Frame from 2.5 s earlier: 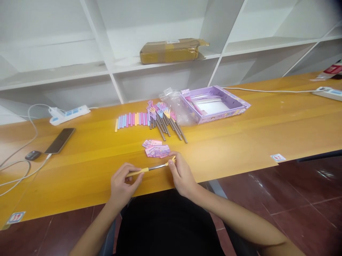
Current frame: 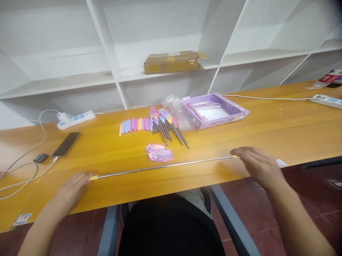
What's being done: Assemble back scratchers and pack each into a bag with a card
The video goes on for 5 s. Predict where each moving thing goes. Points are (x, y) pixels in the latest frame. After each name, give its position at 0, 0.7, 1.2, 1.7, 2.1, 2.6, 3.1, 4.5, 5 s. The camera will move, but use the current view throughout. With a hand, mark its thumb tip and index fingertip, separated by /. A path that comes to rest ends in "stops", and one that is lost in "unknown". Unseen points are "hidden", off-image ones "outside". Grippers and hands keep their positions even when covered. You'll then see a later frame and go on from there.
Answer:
yellow telescopic back scratcher: (160, 167) (164, 171) (160, 166) (158, 179) (158, 181) (155, 172) (165, 166) (156, 178) (156, 176)
left hand: (89, 183)/(95, 179) (89, 186)/(92, 181) (120, 179)/(125, 174) (149, 182)/(150, 180) (150, 182)/(145, 186) (129, 175)/(125, 180) (104, 179)/(102, 182) (151, 182)/(148, 186) (150, 181)/(148, 184)
right hand: (238, 158)/(226, 158) (242, 161)/(238, 156) (207, 160)/(203, 156) (174, 178)/(171, 180) (173, 180)/(170, 181) (194, 168)/(187, 169) (232, 154)/(230, 150) (174, 167)/(172, 172) (174, 165)/(178, 176)

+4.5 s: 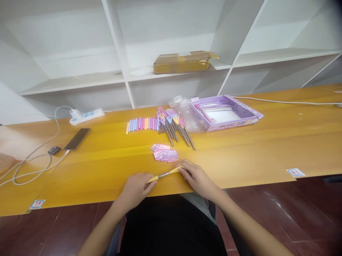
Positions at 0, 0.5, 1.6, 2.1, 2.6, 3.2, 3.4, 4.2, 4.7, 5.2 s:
yellow telescopic back scratcher: (160, 176) (160, 175) (169, 160) (163, 169) (162, 170) (162, 172) (163, 173) (153, 158) (150, 157) (153, 161)
left hand: (155, 180)/(152, 184) (154, 179)/(152, 182) (109, 167)/(111, 167) (124, 181)/(128, 178) (151, 173)/(152, 175) (153, 177)/(152, 179) (152, 177)/(152, 179) (144, 170)/(145, 172) (142, 170)/(141, 171) (155, 180)/(155, 177)
right hand: (180, 167)/(177, 172) (179, 165)/(182, 176) (246, 154)/(242, 155) (219, 156)/(219, 163) (185, 164)/(184, 174) (185, 163)/(183, 171) (184, 164)/(182, 172) (189, 116)/(195, 110) (209, 108)/(208, 111) (158, 169)/(163, 173)

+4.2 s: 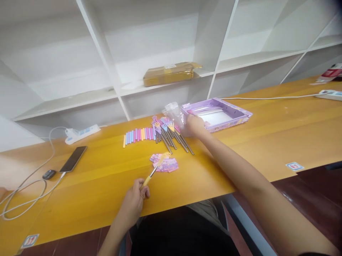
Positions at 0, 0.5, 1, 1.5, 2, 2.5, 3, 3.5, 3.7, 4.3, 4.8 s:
yellow telescopic back scratcher: (153, 171) (150, 171) (153, 175) (159, 182) (190, 166) (173, 196) (172, 200) (171, 200) (171, 200) (171, 200) (162, 196)
clear plastic bag: hidden hidden (139, 183) (148, 181) (113, 175) (113, 176) (114, 176) (118, 175) (119, 175) (121, 176) (116, 178)
left hand: (145, 186)/(146, 187) (143, 186)/(142, 187) (157, 196)/(158, 192) (162, 206)/(157, 213) (138, 183)/(137, 187) (134, 181)/(135, 188) (135, 182)/(136, 187) (137, 184)/(137, 188) (136, 183)/(136, 188) (141, 187)/(144, 189) (138, 188)/(136, 187)
right hand: (183, 124)/(188, 117) (200, 114)/(200, 117) (159, 184)/(164, 187) (156, 190)/(160, 195) (188, 173)/(182, 177) (177, 197)/(184, 209) (177, 203)/(184, 214) (177, 203)/(183, 214) (177, 203)/(184, 215) (176, 203)/(185, 213) (176, 202)/(184, 210)

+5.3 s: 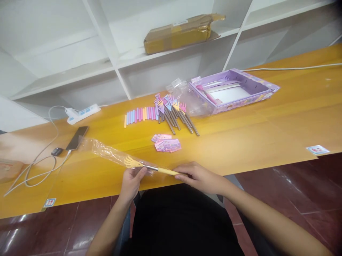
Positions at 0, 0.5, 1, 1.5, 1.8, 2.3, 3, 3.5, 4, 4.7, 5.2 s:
yellow telescopic back scratcher: (153, 169) (147, 169) (152, 171) (148, 170) (152, 173) (146, 172) (139, 159) (146, 158) (146, 160) (155, 164) (172, 199)
clear plastic bag: (118, 156) (114, 153) (124, 154) (131, 158) (138, 160) (135, 162) (136, 156) (141, 152) (141, 153) (151, 157) (172, 197)
left hand: (146, 167)/(145, 166) (133, 160)/(133, 163) (151, 170)/(150, 170) (148, 166)/(148, 167) (153, 168)/(152, 171) (163, 182)/(164, 180) (157, 170)/(155, 168) (171, 187)/(164, 180) (167, 183)/(168, 178) (166, 190)/(170, 186) (160, 186)/(158, 190)
right hand: (174, 177)/(182, 184) (175, 187)/(173, 183) (174, 183)/(184, 185) (174, 193)/(180, 185) (177, 204)/(175, 184) (174, 201)/(175, 182) (174, 185)/(171, 188) (170, 181)/(169, 180) (168, 186)/(173, 181) (174, 185)/(177, 190) (168, 200)/(176, 201)

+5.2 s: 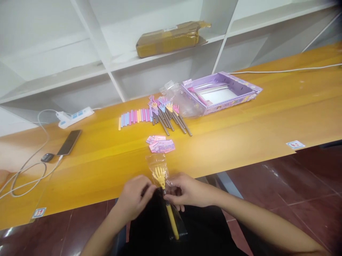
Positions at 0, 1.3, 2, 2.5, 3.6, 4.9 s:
pink and purple printed card: hidden (163, 147) (159, 149) (157, 148) (155, 151) (152, 160)
left hand: (155, 187)/(153, 192) (143, 159)/(148, 154) (142, 162)/(148, 154) (138, 165)/(146, 153) (138, 168)/(148, 154) (141, 168)/(149, 152)
right hand: (163, 200)/(171, 201) (168, 155)/(162, 150) (169, 153)/(161, 151) (161, 146)/(165, 145) (160, 151)/(158, 151) (161, 161)/(150, 157)

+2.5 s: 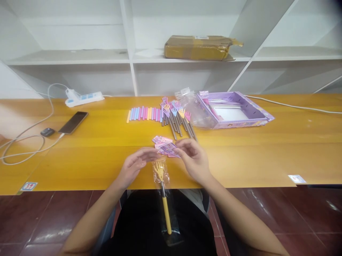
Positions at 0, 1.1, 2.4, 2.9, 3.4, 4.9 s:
yellow telescopic back scratcher: (164, 196) (164, 196) (164, 196) (164, 196) (173, 204) (171, 206)
clear plastic bag: (165, 201) (165, 201) (165, 201) (165, 201) (171, 206) (170, 205)
pink and purple printed card: (169, 149) (165, 151) (160, 159) (162, 162) (158, 164) (158, 163)
left hand: (147, 161)/(156, 151) (147, 164)/(159, 152) (149, 165)/(159, 151) (151, 165)/(161, 151) (158, 166)/(160, 159) (156, 164)/(156, 158)
right hand: (174, 147)/(178, 147) (171, 152)/(169, 151) (168, 162)/(159, 156) (167, 157)/(163, 149) (164, 164)/(162, 165) (166, 204)/(171, 201)

